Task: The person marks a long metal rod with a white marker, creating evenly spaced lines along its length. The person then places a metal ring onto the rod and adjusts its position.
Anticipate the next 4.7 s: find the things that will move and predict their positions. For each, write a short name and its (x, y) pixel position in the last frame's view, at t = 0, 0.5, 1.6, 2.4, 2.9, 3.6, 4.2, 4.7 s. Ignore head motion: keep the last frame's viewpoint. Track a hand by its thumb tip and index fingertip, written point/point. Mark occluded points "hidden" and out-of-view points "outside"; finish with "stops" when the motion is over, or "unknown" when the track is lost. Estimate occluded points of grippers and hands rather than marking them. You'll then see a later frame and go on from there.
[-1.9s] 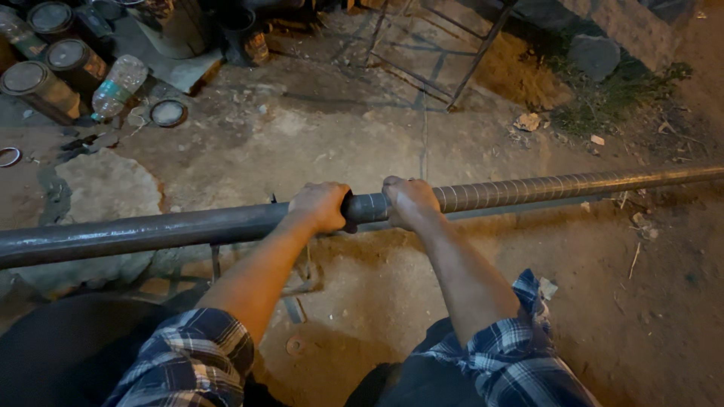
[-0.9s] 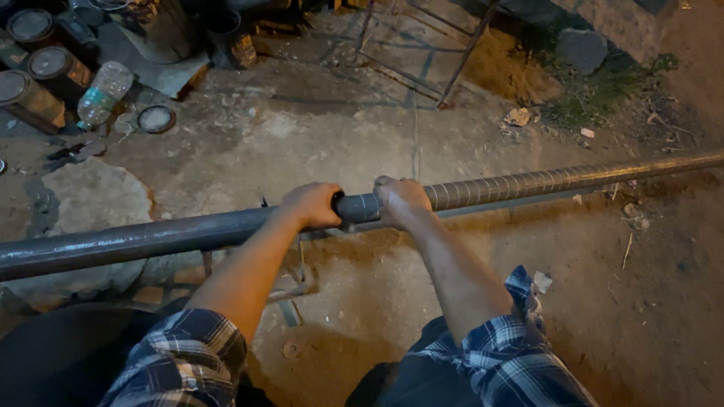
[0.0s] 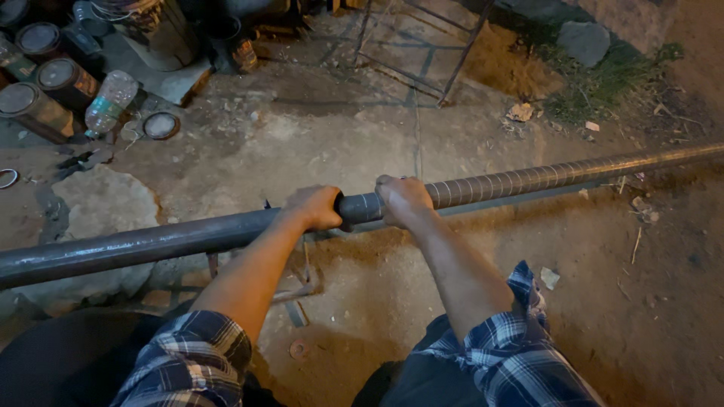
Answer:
dark piece of sandpaper: (339, 209) (340, 212) (337, 212) (328, 206) (334, 218) (336, 216) (349, 226) (353, 223)
left hand: (347, 230)/(337, 206) (345, 233)/(339, 204) (334, 224)/(335, 201) (326, 214)/(327, 206) (334, 222)/(333, 198) (346, 233)/(335, 210) (343, 217)/(347, 201) (356, 241)/(349, 209)
right hand: (392, 212)/(382, 198) (390, 212)/(383, 200) (387, 214)/(372, 164) (400, 197)/(405, 169) (409, 198)/(413, 173) (421, 204)/(424, 185) (413, 224)/(411, 189) (402, 233)/(387, 196)

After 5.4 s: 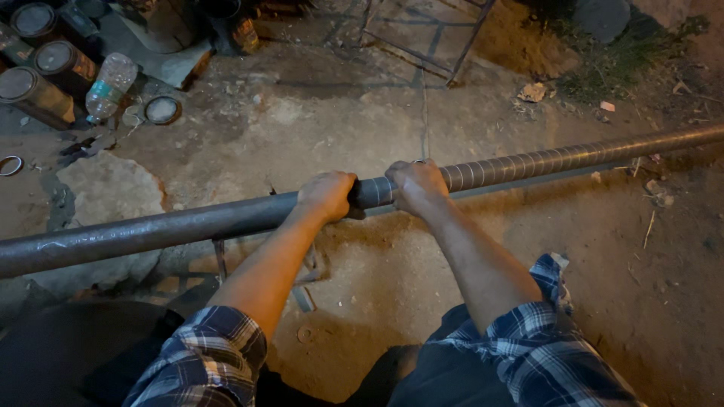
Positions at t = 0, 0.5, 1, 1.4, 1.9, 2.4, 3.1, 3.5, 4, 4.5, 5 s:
long metal pipe with white lines: (372, 192) (370, 192) (368, 190) (360, 190) (349, 191) (353, 191) (352, 189) (356, 188) (359, 187) (362, 187) (368, 187)
dark piece of sandpaper: (355, 200) (355, 199) (353, 196) (338, 190) (326, 197) (329, 199) (328, 205) (338, 195) (342, 198) (341, 197) (355, 197)
left hand: (362, 216)/(351, 190) (363, 215)/(351, 189) (361, 216)/(349, 189) (344, 213)/(347, 178) (322, 198)/(324, 180) (323, 203)/(326, 185) (322, 191)/(329, 178) (340, 200)/(340, 179) (357, 207)/(344, 177) (349, 211)/(342, 181) (360, 210)/(351, 181)
right hand: (401, 197)/(389, 179) (398, 194)/(389, 178) (396, 199)/(387, 177) (394, 178)/(393, 149) (450, 184)/(454, 177) (441, 181)/(445, 175) (440, 194)/(433, 191) (445, 190)/(435, 187) (447, 188)/(434, 189) (427, 174)/(423, 169) (397, 200)/(384, 168)

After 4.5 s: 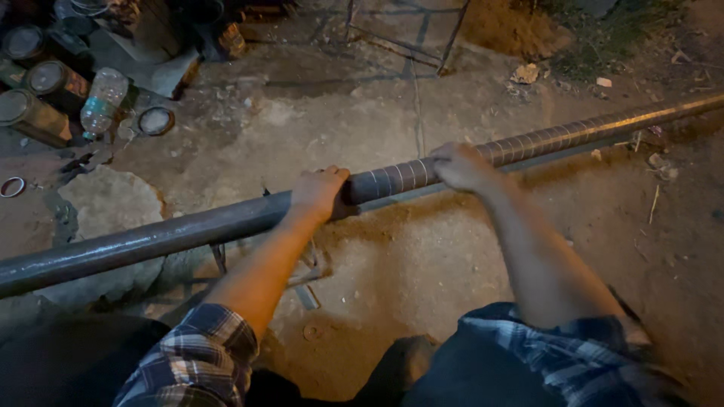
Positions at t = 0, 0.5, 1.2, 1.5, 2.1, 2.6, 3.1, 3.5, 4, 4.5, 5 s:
long metal pipe with white lines: (366, 185) (372, 185) (371, 185) (370, 185) (368, 185) (363, 187) (361, 184) (364, 179) (354, 179) (343, 181) (314, 190)
small white chalk marker: hidden hidden hidden hidden hidden hidden hidden hidden hidden (380, 168) (374, 183)
dark piece of sandpaper: (345, 198) (359, 196) (357, 195) (357, 194) (352, 196) (339, 200) (338, 192) (341, 193) (318, 191) (282, 201) (237, 214)
left hand: (354, 212)/(345, 181) (366, 210)/(354, 180) (361, 210)/(352, 185) (361, 209)/(351, 184) (354, 206)/(349, 183) (332, 186)/(338, 168) (337, 206)/(336, 188) (336, 192)/(338, 174) (313, 202)/(321, 156) (244, 244)/(257, 208) (216, 235)/(215, 203)
right hand: (434, 167)/(430, 162) (405, 197)/(388, 164) (401, 191)/(389, 172) (400, 189)/(392, 174) (402, 193)/(386, 164) (417, 185)/(414, 136) (415, 186)/(410, 138) (421, 185)/(415, 138) (440, 158)/(436, 152) (383, 169)/(372, 158) (359, 192)/(346, 182)

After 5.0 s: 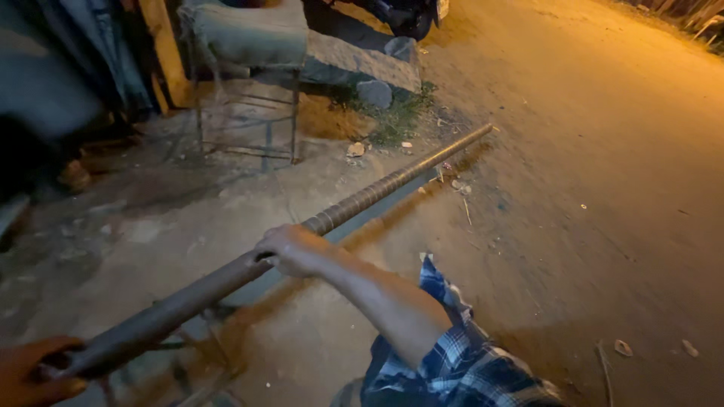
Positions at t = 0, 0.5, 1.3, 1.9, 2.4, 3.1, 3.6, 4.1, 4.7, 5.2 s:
long metal pipe with white lines: (221, 283) (187, 313) (211, 279) stops
small white chalk marker: (281, 253) (281, 268) (238, 278) (221, 314) (227, 317) (214, 320) (234, 285) (256, 254) stops
dark piece of sandpaper: (142, 331) (71, 373) (197, 300) (199, 326) (200, 327) (206, 340) (173, 327) hidden hidden hidden
left hand: (111, 375)/(99, 342) (105, 396)/(100, 350) (208, 305)/(202, 285) (208, 326)/(204, 319) (209, 328)/(205, 319) (206, 335)/(212, 338) (192, 325)/(191, 323) (79, 402)/(67, 337) (93, 398)/(81, 360) (89, 390)/(86, 359)
right hand: (270, 265)/(255, 260) (283, 271)/(274, 262) (245, 276)/(240, 271) (229, 313)/(222, 305) (234, 317)/(227, 313) (219, 323)/(214, 318) (241, 282)/(237, 277) (261, 251)/(258, 247) (256, 253)/(254, 249) (252, 253)/(250, 248)

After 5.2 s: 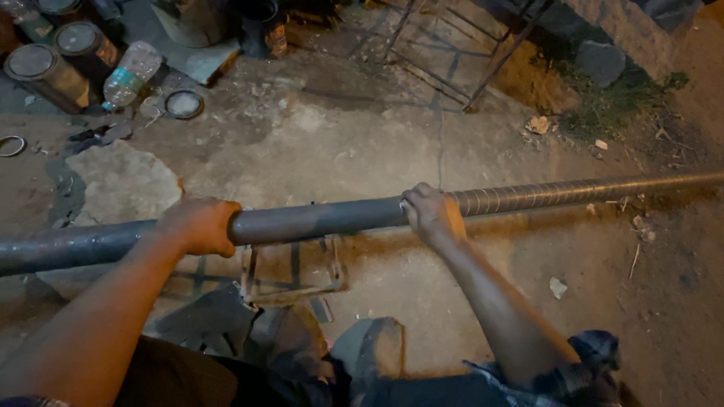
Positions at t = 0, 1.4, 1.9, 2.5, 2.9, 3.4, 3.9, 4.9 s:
left hand: (229, 254)/(235, 223) (228, 251)/(234, 220) (227, 247)/(235, 213) (232, 247)/(237, 212) (229, 250)/(232, 215) (236, 260)/(235, 222) (243, 257)/(237, 216) (232, 240)/(239, 215)

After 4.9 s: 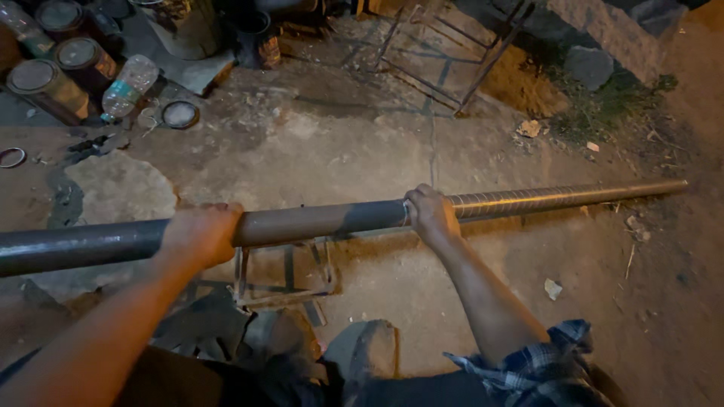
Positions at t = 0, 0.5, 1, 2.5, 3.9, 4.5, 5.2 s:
long metal pipe with white lines: (348, 217) (350, 217) (351, 217) (353, 218) (371, 218) (357, 221) (362, 224)
left hand: (225, 240)/(232, 216) (227, 247)/(234, 217) (229, 255)/(230, 217) (225, 257)/(227, 225) (269, 250)/(270, 192) (426, 244)/(419, 205) (413, 226)/(409, 214)
right hand: (408, 203)/(407, 198) (411, 207)/(408, 202) (414, 207)/(411, 202) (418, 204)/(417, 200) (440, 220)/(444, 198) (424, 243)/(430, 205) (415, 256)/(431, 209)

